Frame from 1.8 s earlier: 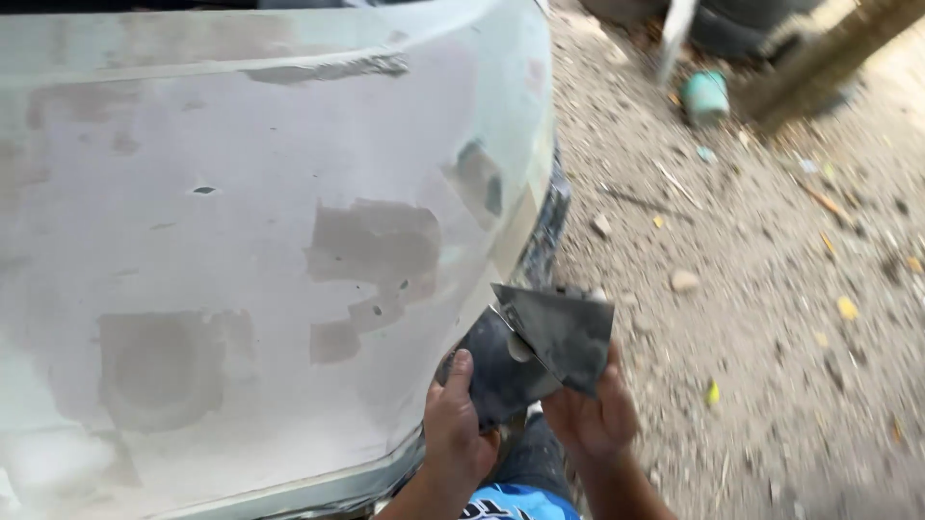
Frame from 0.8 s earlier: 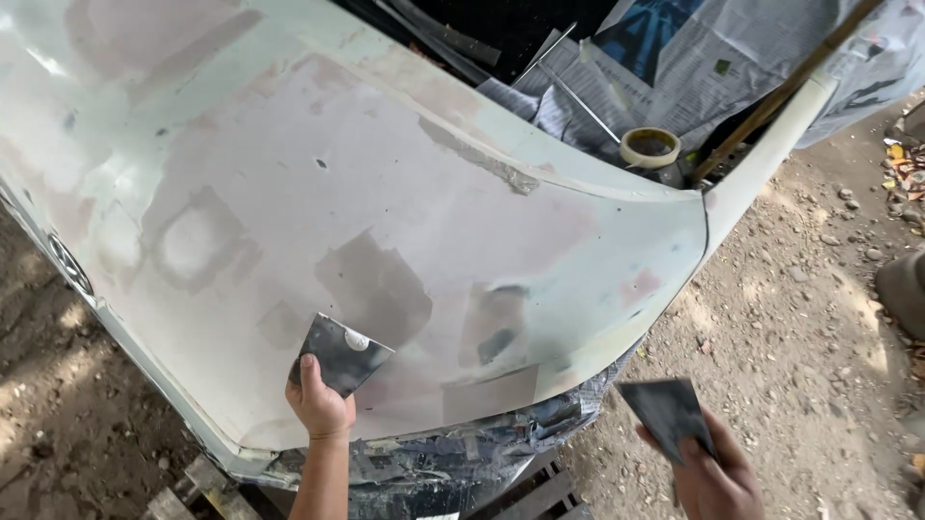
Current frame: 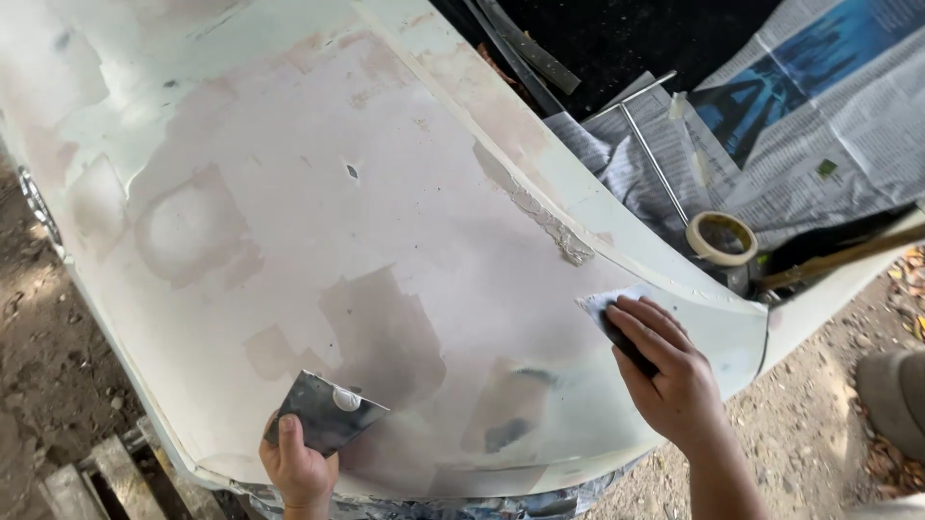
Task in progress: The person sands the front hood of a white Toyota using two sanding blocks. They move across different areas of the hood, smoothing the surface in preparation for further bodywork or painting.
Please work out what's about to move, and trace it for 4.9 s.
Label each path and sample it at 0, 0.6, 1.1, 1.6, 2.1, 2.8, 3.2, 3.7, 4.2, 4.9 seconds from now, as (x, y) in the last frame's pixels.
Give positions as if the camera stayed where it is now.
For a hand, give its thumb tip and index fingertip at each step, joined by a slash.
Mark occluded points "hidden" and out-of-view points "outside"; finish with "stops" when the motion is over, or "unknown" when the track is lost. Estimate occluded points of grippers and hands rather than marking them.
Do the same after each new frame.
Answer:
metal scraper with a blob of putty: (327, 415) (305, 429) (296, 424) (294, 421) (294, 423) (297, 424) (294, 426) (293, 430) (303, 425) (512, 320)
metal putty spreader: (619, 328) (533, 193) (491, 148) (482, 158) (506, 192) (548, 234) (563, 247) (595, 263) (659, 277) (621, 285)
left hand: (285, 416)/(307, 402) (268, 438)/(277, 413) (253, 435)/(249, 407) (254, 433)/(260, 409) (256, 432)/(250, 403) (263, 433)/(253, 405) (260, 434)/(246, 408) (260, 437)/(248, 412) (270, 435)/(267, 402) (473, 323)/(479, 297)
right hand: (615, 344)/(610, 309) (545, 221)/(520, 186) (504, 167)/(478, 147) (502, 170)/(471, 161) (522, 216)/(491, 197) (567, 267)/(531, 243) (589, 278)/(546, 259) (620, 286)/(577, 277) (679, 292)/(638, 291) (642, 321)/(603, 298)

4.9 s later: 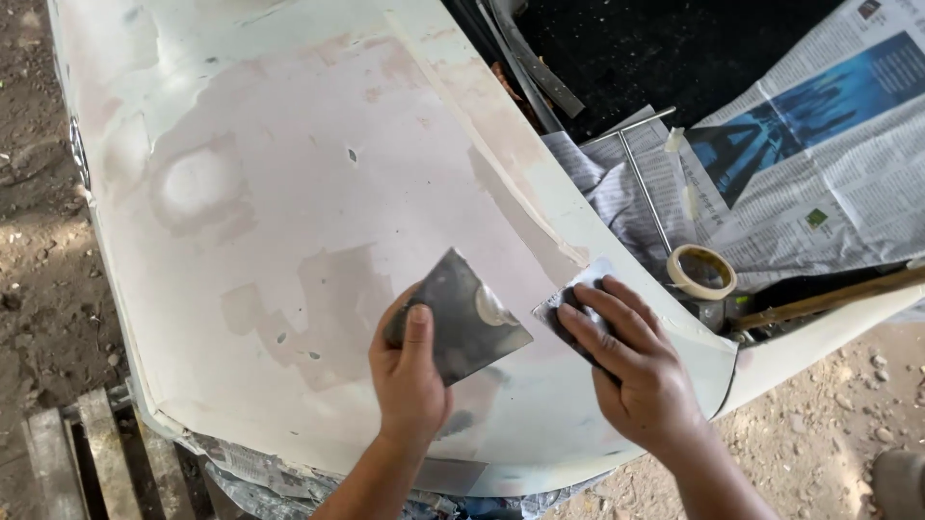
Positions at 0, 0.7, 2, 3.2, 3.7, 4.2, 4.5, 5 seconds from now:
metal scraper with a blob of putty: (461, 319) (401, 367) (412, 379) (435, 383) (477, 409) (400, 489) outside (454, 472)
metal putty spreader: (578, 308) (474, 176) (512, 251) (598, 329) (533, 454) (526, 490) (500, 518) outside
left hand: (419, 313)/(435, 289) (367, 364)/(376, 348) (382, 368)/(400, 359) (403, 372)/(418, 363) (453, 391)/(477, 369) (353, 477)/(380, 429) outside/(445, 490) (426, 461)/(444, 421)
right hand: (592, 350)/(555, 316) (497, 181)/(470, 174) (535, 276)/(497, 258) (622, 351)/(568, 337) (528, 493)/(514, 465) outside/(499, 493) outside outside

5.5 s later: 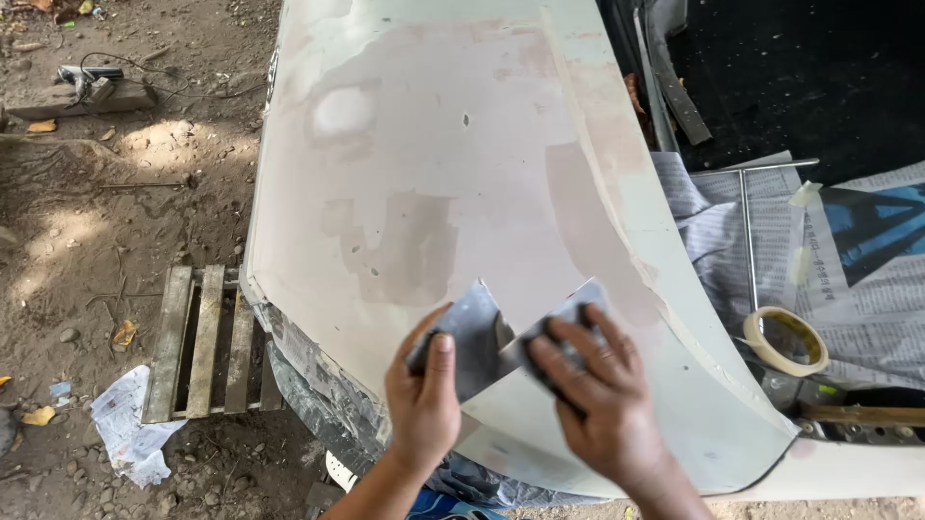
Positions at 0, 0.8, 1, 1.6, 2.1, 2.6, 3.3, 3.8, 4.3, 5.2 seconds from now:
metal scraper with a blob of putty: (467, 344) (356, 316) (345, 312) (348, 316) (342, 323) (332, 333) (372, 302) (366, 310) stops
metal putty spreader: (558, 341) (479, 170) (474, 181) (507, 168) (508, 173) (480, 161) (483, 164) (491, 200) (471, 177) (478, 135)
left hand: (437, 342)/(450, 316) (325, 324)/(335, 307) (316, 317)/(326, 302) (320, 320)/(330, 308) (312, 326)/(321, 313) (302, 335)/(306, 322) (340, 302)/(350, 289) (335, 308)/(344, 295) stops
right hand: (566, 386)/(542, 343) (497, 179)/(465, 181) (495, 183)/(465, 196) (523, 181)/(491, 189) (530, 183)/(492, 191) (504, 175)/(475, 184) (517, 175)/(494, 141) (509, 194)/(497, 173) (498, 180)/(466, 136) (504, 141)/(471, 112)

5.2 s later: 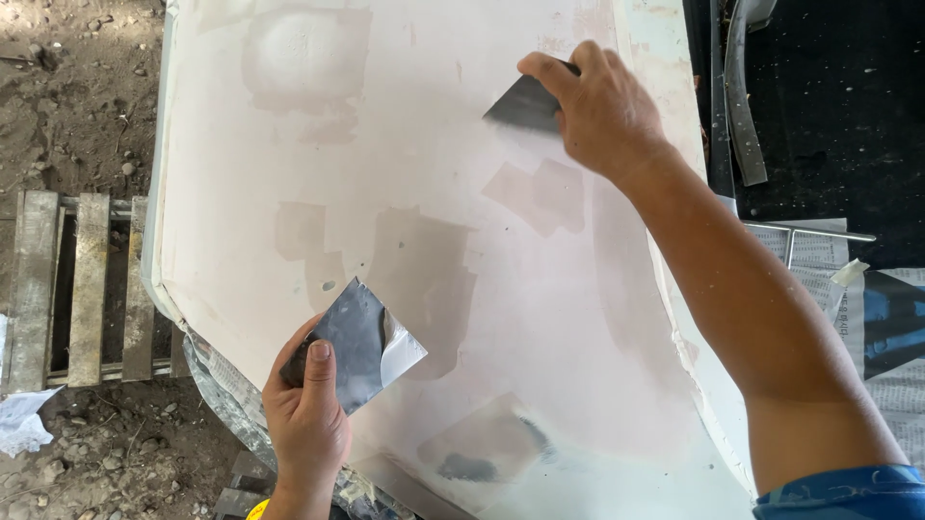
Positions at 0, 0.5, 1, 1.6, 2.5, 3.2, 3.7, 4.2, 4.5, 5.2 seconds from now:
metal scraper with a blob of putty: (357, 345) (377, 348) (419, 365) (480, 426) (436, 418) (395, 303) (324, 215) (320, 251) (318, 252) (310, 257)
metal putty spreader: (529, 104) (604, 168) (634, 264) (605, 450) (519, 483) (601, 220) (495, 221) (490, 86) (507, 127) (467, 60)
left hand: (315, 349)/(329, 324) (333, 346)/(348, 319) (368, 358)/(390, 325) (419, 429)/(439, 376) (390, 421)/(410, 367) (347, 301)/(359, 272) (276, 232)/(305, 215) (269, 254)/(286, 232) stops
right hand: (562, 116)/(525, 70) (638, 150)/(643, 117) (658, 294)/(680, 235) (611, 461)/(568, 409) outside/(508, 486) (607, 250)/(584, 196) (524, 244)/(475, 215) (534, 103)/(486, 85) (533, 144)/(489, 117) (511, 67)/(462, 55)

